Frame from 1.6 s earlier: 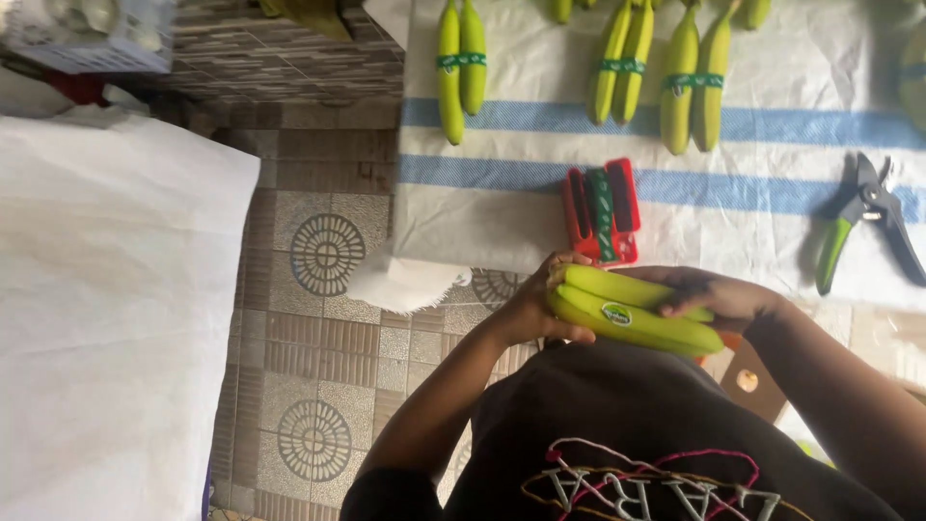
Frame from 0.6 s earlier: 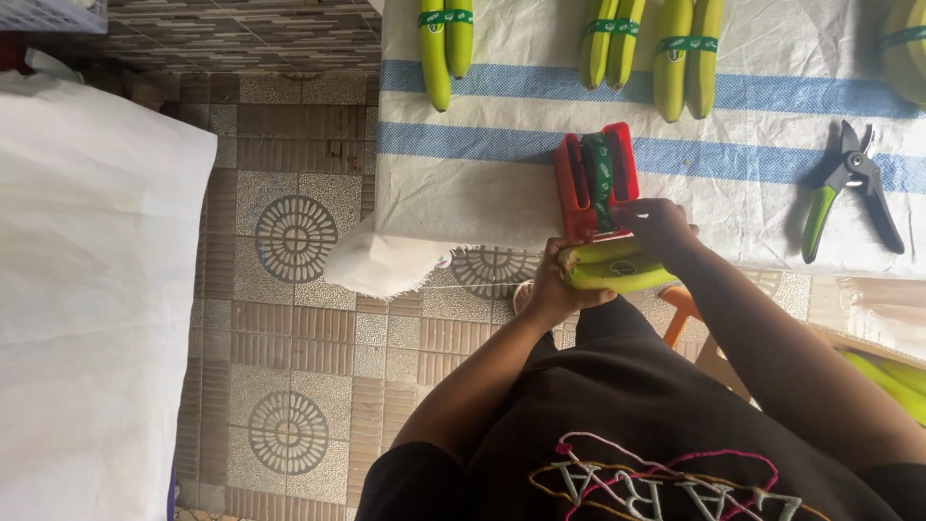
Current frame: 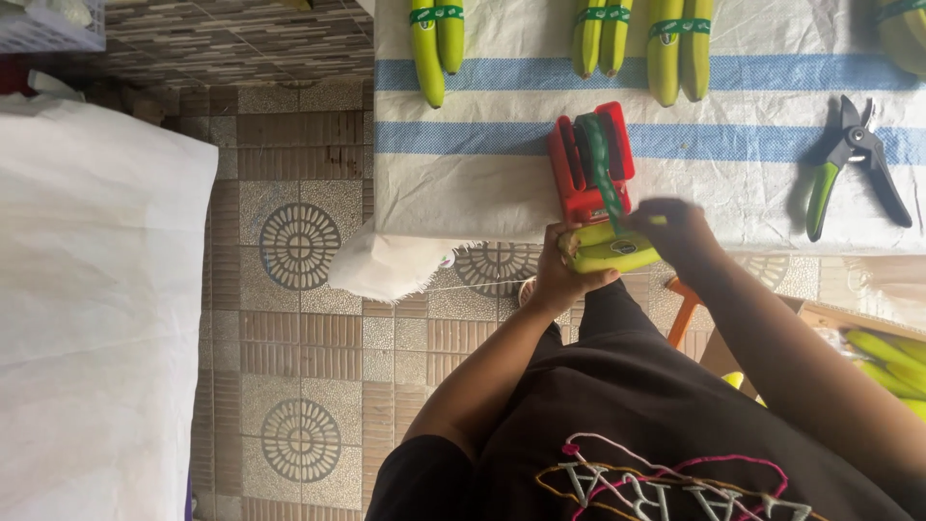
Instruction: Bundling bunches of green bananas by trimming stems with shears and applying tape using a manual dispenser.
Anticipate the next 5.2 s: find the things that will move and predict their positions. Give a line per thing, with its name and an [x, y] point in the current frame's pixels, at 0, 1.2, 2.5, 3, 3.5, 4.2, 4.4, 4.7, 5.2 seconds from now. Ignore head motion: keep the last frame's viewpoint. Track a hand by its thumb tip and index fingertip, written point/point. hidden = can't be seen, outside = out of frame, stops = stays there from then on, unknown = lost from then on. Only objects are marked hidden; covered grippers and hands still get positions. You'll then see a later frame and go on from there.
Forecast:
small green banana bunch: [613, 249] [630, 250] [622, 258] [621, 264] [612, 272] [617, 282] [619, 279] [628, 279] [643, 212]
left hand: [616, 276]/[577, 227] [628, 275]/[586, 239] [612, 269]/[578, 253] [613, 291]/[569, 252] [618, 296]/[573, 261] [615, 307]/[573, 267] [620, 313]/[586, 258] [616, 321]/[607, 256] [657, 242]/[631, 170]
right hand: [624, 219]/[629, 211] [606, 274]/[610, 278] [611, 270]/[615, 239] [618, 211]/[623, 214] [606, 220]/[613, 216] [617, 235]/[623, 232] [617, 239]/[620, 234] [617, 241]/[614, 228] [641, 194]/[611, 220]

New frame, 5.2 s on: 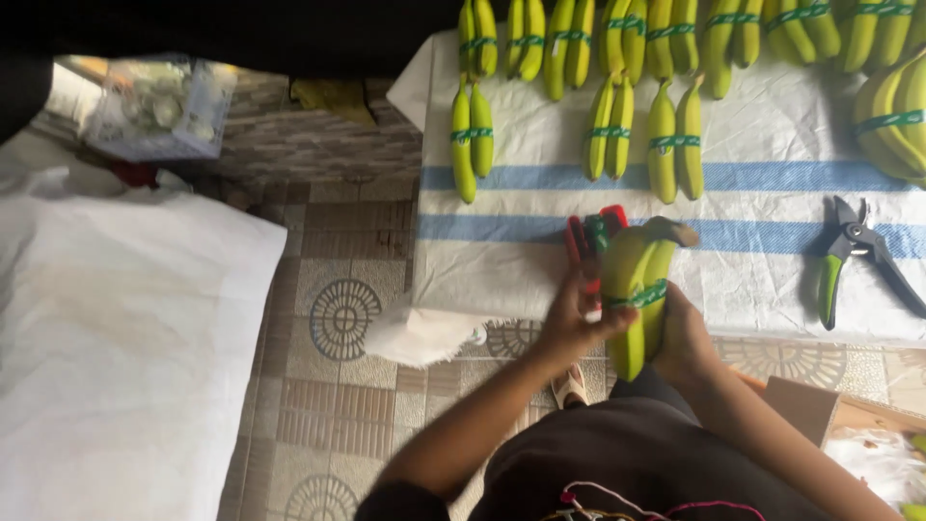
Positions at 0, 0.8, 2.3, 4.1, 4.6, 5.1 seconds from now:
small green banana bunch: [637, 294] [539, 139] [522, 135] stops
left hand: [639, 318]/[618, 258] [550, 128]/[546, 139] [522, 407]/[538, 387] unknown
right hand: [636, 279]/[613, 300] [861, 520]/[868, 512] outside outside outside outside

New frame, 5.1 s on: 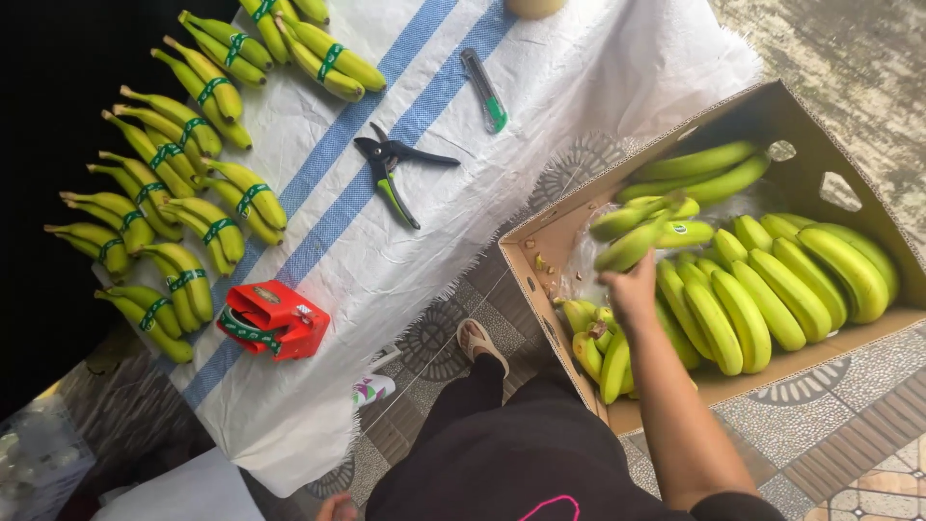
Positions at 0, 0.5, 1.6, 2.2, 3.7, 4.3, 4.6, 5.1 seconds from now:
black and green pruning shears: [394, 164] [394, 164] [394, 164] [394, 164] [334, 176] [278, 166] [309, 186] [306, 190]
large green banana bunch: [647, 229] [489, 388] [333, 365] [194, 260] [255, 206] [242, 211] [241, 216] [243, 222]
left hand: [350, 497]/[354, 485] [479, 420]/[471, 283] [379, 376]/[379, 296] [257, 252]/[268, 226] [305, 215]/[306, 200] [295, 233]/[307, 207] [286, 239]/[305, 204] [294, 244]/[304, 203]
right hand: [598, 281]/[620, 247] [580, 420]/[552, 382] [429, 285]/[404, 276] [360, 205]/[377, 154] [294, 172]/[365, 188] [337, 194]/[338, 197] [374, 203]/[376, 221] [382, 200]/[389, 224]

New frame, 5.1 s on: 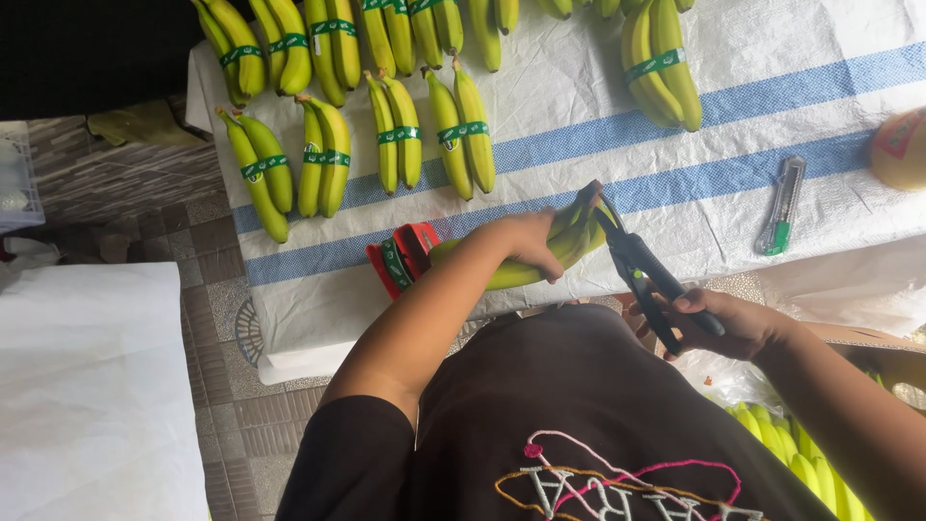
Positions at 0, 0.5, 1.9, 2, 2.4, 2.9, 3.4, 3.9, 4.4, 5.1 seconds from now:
black and green pruning shears: [639, 265] [634, 263] [660, 256] [657, 252] [701, 253] [722, 207] [722, 207] [722, 207] [722, 207] [711, 205]
large green banana bunch: [547, 246] [552, 242] [562, 241] [562, 240] [560, 237] [559, 247] [653, 259] [797, 136] [776, 135] [776, 135]
green banana with sticker: hidden hidden hidden hidden hidden hidden [528, 280] [514, 214] [534, 213] [529, 229]
plain green banana: hidden hidden hidden hidden hidden hidden [541, 284] [527, 215] [549, 213] [564, 229]
left hand: [556, 281]/[553, 217] [557, 277]/[552, 216] [570, 285]/[561, 216] [567, 286]/[561, 213] [563, 279]/[560, 207] [549, 294]/[559, 242] [543, 317]/[570, 277] [533, 193]/[567, 192] [537, 135]/[537, 146] [526, 170]/[572, 181]
right hand: [680, 307]/[632, 302] [698, 312]/[638, 248] [711, 292]/[697, 300] [712, 290]/[698, 296] [747, 302]/[723, 285] [590, 275]/[630, 172] [658, 262]/[631, 204] [827, 131]/[884, 121] [766, 238]/[805, 239] [640, 196]/[639, 196]

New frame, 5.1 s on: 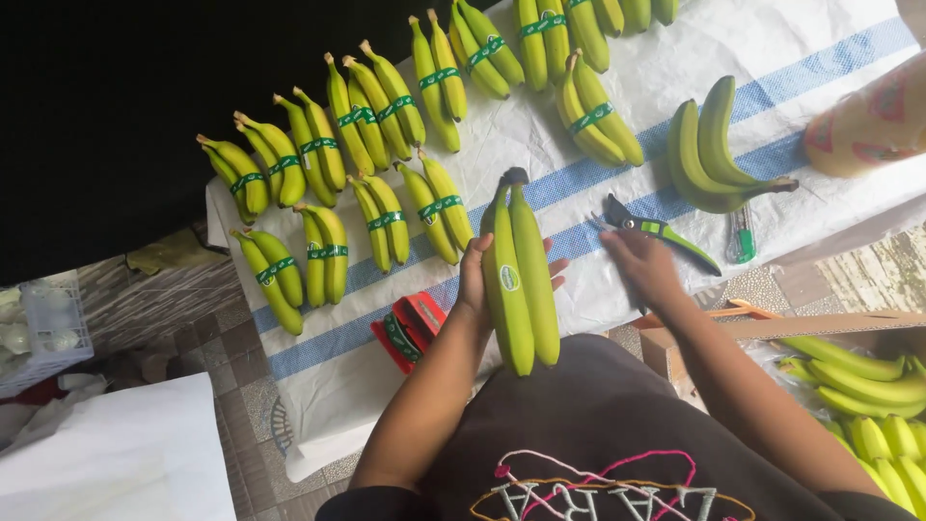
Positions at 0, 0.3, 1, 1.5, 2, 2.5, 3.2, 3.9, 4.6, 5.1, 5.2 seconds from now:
black and green pruning shears: [639, 234] [628, 237] [633, 327] [836, 497] outside outside outside outside outside [747, 426] [696, 376]
green banana with sticker: [506, 281] [499, 268] [534, 295] [691, 325] [820, 414] [777, 444] [784, 447] [795, 458] [805, 456] [628, 381] [593, 355]
plain green banana: [537, 275] [528, 273] [539, 300] [697, 358] [826, 453] [817, 480] [813, 484] [803, 492] [850, 496] [668, 394] [628, 365]
left hand: [491, 231]/[536, 232] [496, 245]/[537, 257] [556, 276]/[543, 248] [666, 380]/[695, 297] [771, 460]/[828, 393] [878, 495]/[835, 390] [856, 501]/[841, 400] [824, 514]/[836, 422] [849, 451]/[864, 481] [654, 368]/[672, 365] [616, 344]/[630, 344]
right hand: [600, 232]/[603, 232] [619, 295]/[665, 223] [627, 372]/[604, 333] [752, 506]/[705, 452] outside outside outside outside outside [688, 422]/[707, 398] [655, 382]/[685, 351]

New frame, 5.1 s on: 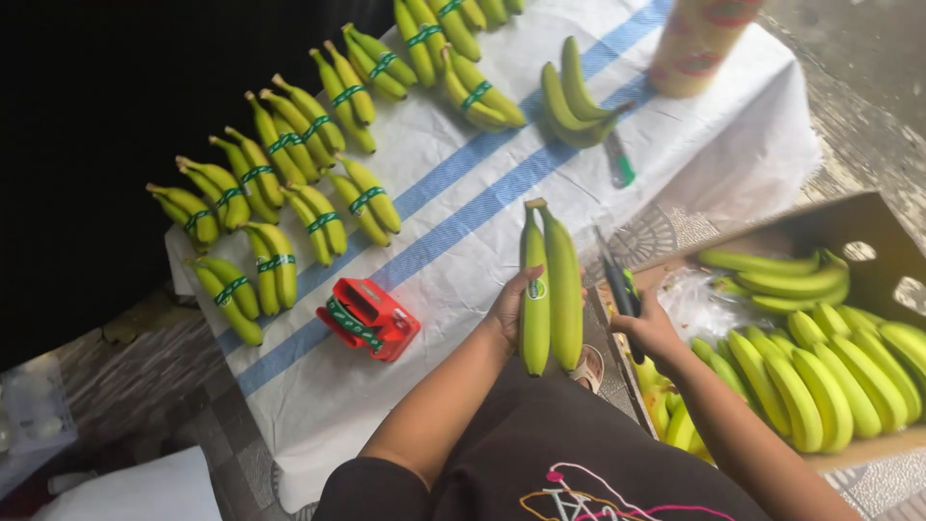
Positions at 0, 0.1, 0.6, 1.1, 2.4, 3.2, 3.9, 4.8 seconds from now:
black and green pruning shears: [618, 285] [584, 264] [486, 211] [547, 221] [654, 84] [594, 57] [737, 327] [783, 396]
large green banana bunch: [576, 104] [576, 104] [576, 104] [576, 104] [567, 99] [513, 146] [634, 269] [682, 327]
green banana with sticker: [534, 292] [504, 280] [458, 251] [421, 187] [430, 184] stops
plain green banana: [564, 289] [530, 277] [474, 242] [537, 248] [496, 225] stops
left hand: [547, 270]/[570, 270] [516, 261]/[534, 264] [467, 213]/[465, 231] [421, 172]/[420, 184] [412, 211]/[388, 191] [438, 100]/[499, 122] [636, 238]/[670, 279] [708, 302]/[713, 335]
right hand: [608, 328]/[626, 306] [577, 303]/[601, 273] [453, 244]/[468, 240] [529, 256]/[559, 233] [616, 116]/[654, 105] [547, 94]/[586, 31] [716, 375]/[722, 317] [788, 443]/[766, 378]

